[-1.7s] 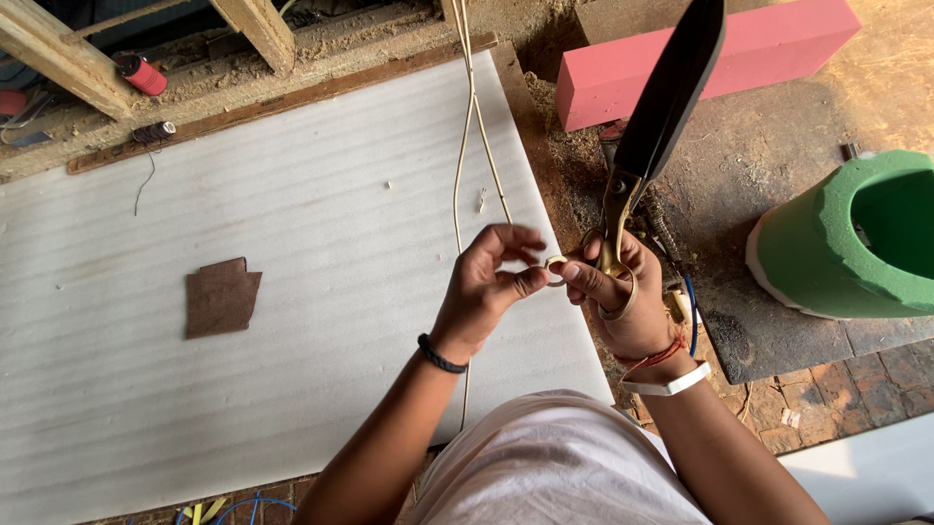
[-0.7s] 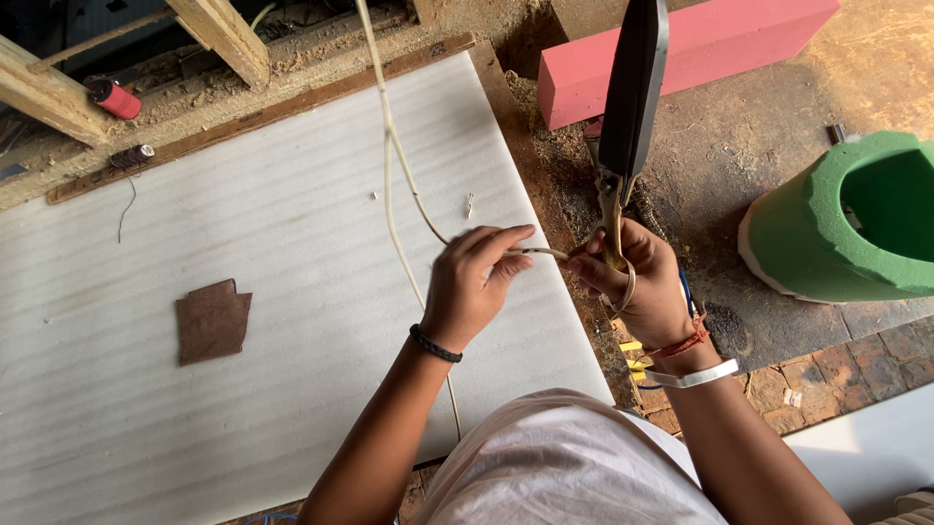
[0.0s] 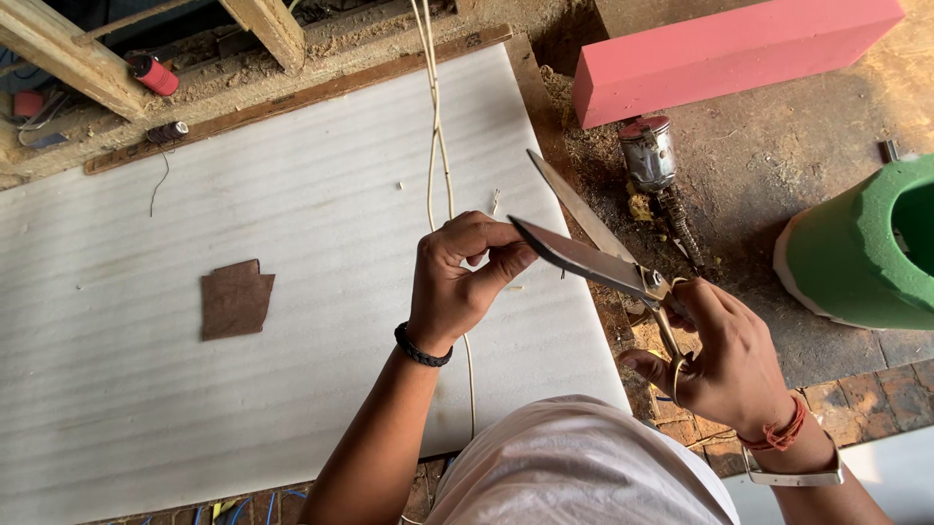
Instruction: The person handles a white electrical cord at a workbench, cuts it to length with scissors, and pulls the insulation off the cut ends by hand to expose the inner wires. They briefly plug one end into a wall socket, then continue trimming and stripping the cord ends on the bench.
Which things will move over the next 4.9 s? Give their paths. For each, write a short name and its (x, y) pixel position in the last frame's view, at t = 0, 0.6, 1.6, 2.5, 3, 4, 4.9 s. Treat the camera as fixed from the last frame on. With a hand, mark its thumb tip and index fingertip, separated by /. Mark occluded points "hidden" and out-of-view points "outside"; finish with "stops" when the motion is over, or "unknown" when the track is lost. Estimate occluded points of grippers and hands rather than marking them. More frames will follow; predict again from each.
large brass-handled scissors: (647, 283) (623, 283) (627, 300) (626, 298) (636, 301) (646, 307) (554, 279)
white electrical cord: (450, 197) (460, 198) (477, 189) (455, 190) (466, 193) (479, 196) (461, 203)
left hand: (533, 251)/(532, 242) (528, 263)/(534, 251) (500, 271)/(518, 264) (517, 278)/(512, 274) (530, 281)/(524, 278) (530, 277)/(530, 269) (532, 291)/(529, 272)
right hand: (622, 360)/(671, 308) (599, 364)/(647, 304) (604, 356)/(651, 315) (614, 351)/(657, 307) (625, 353)/(676, 324) (634, 348)/(683, 336) (548, 317)/(570, 324)

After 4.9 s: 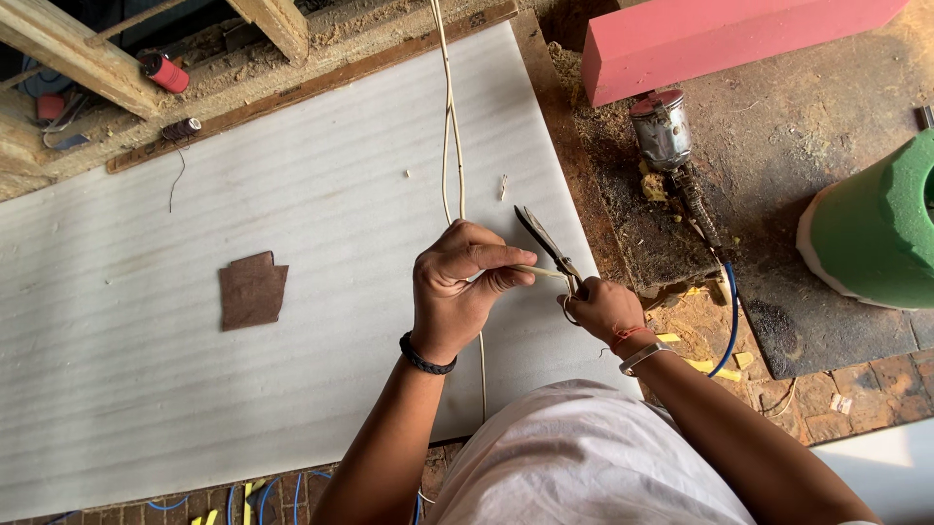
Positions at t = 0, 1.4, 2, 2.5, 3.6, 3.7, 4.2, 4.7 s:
large brass-handled scissors: (563, 264) (547, 282) stops
white electrical cord: (461, 190) (540, 197) (508, 178) (487, 182) (492, 188) (496, 179) (466, 195) (523, 174)
left hand: (536, 277)/(531, 258) (557, 255)/(566, 262) (570, 264)/(589, 247) (589, 272)/(585, 258) (568, 258)/(562, 261) (576, 244)/(565, 251) (557, 264)/(541, 256) (549, 262)/(535, 259)
right hand: (560, 302)/(582, 308) (592, 280)/(575, 261) (617, 265)/(594, 252) (605, 239)/(608, 234) (579, 248)/(589, 285) (590, 238)/(598, 275) (565, 257)/(570, 291) (568, 245)/(587, 275)

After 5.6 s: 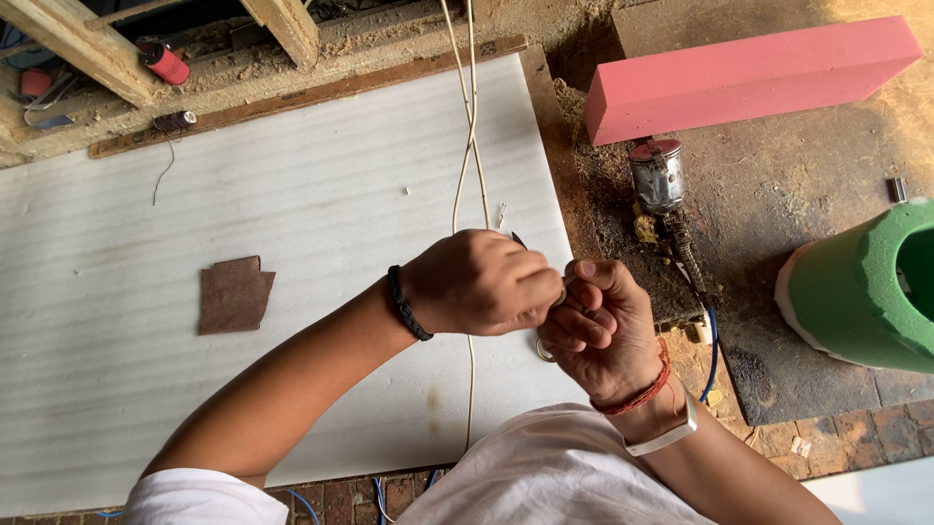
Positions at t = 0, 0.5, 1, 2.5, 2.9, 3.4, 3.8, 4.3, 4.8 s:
large brass-handled scissors: (521, 245) (521, 245) (548, 300) (555, 308) (570, 316) (562, 283) (534, 289) (546, 301) (546, 301)
white electrical cord: (483, 193) (468, 207) (420, 217) (438, 180) (443, 187) (446, 203) (455, 206) (469, 196) (492, 181)
left hand: (554, 304)/(538, 287) (532, 271)/(531, 261) (512, 265)/(504, 261) (501, 267)/(497, 268) (504, 270)/(500, 274) (500, 271)/(499, 263) (503, 269)/(504, 261) (535, 273)/(526, 246) (531, 257)/(528, 261)
right hand: (589, 259)/(607, 299) (574, 285)/(570, 302) (557, 353)/(571, 323) (558, 387)/(602, 328) (561, 383)/(616, 349) (557, 322)/(577, 340) (542, 316)/(540, 285) (541, 264)/(537, 257) (551, 256)/(544, 253)

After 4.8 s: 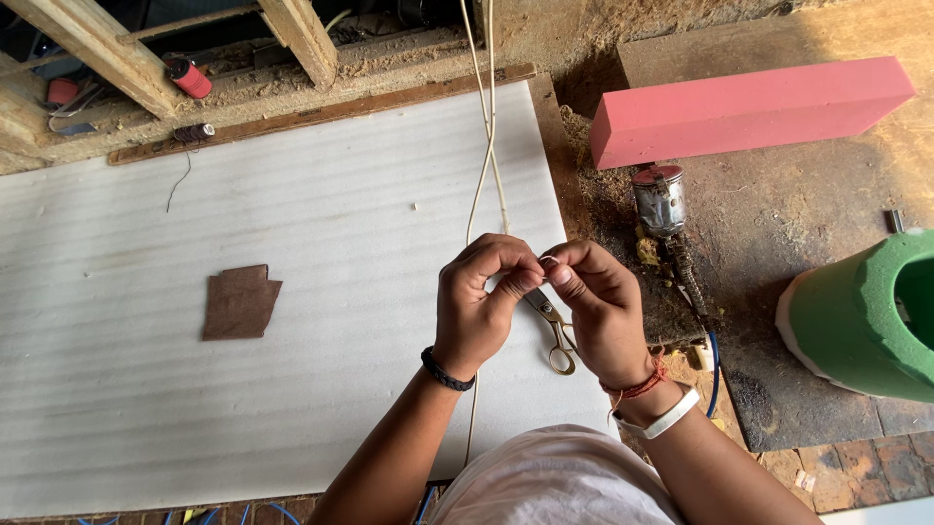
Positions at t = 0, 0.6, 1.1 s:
white electrical cord: (501, 197) (557, 204) (566, 215)
left hand: (537, 271)/(534, 275) (537, 281)/(544, 281) (547, 286)/(557, 287)
right hand: (556, 271)/(549, 269) (596, 277)/(589, 275) (579, 297)/(577, 290)

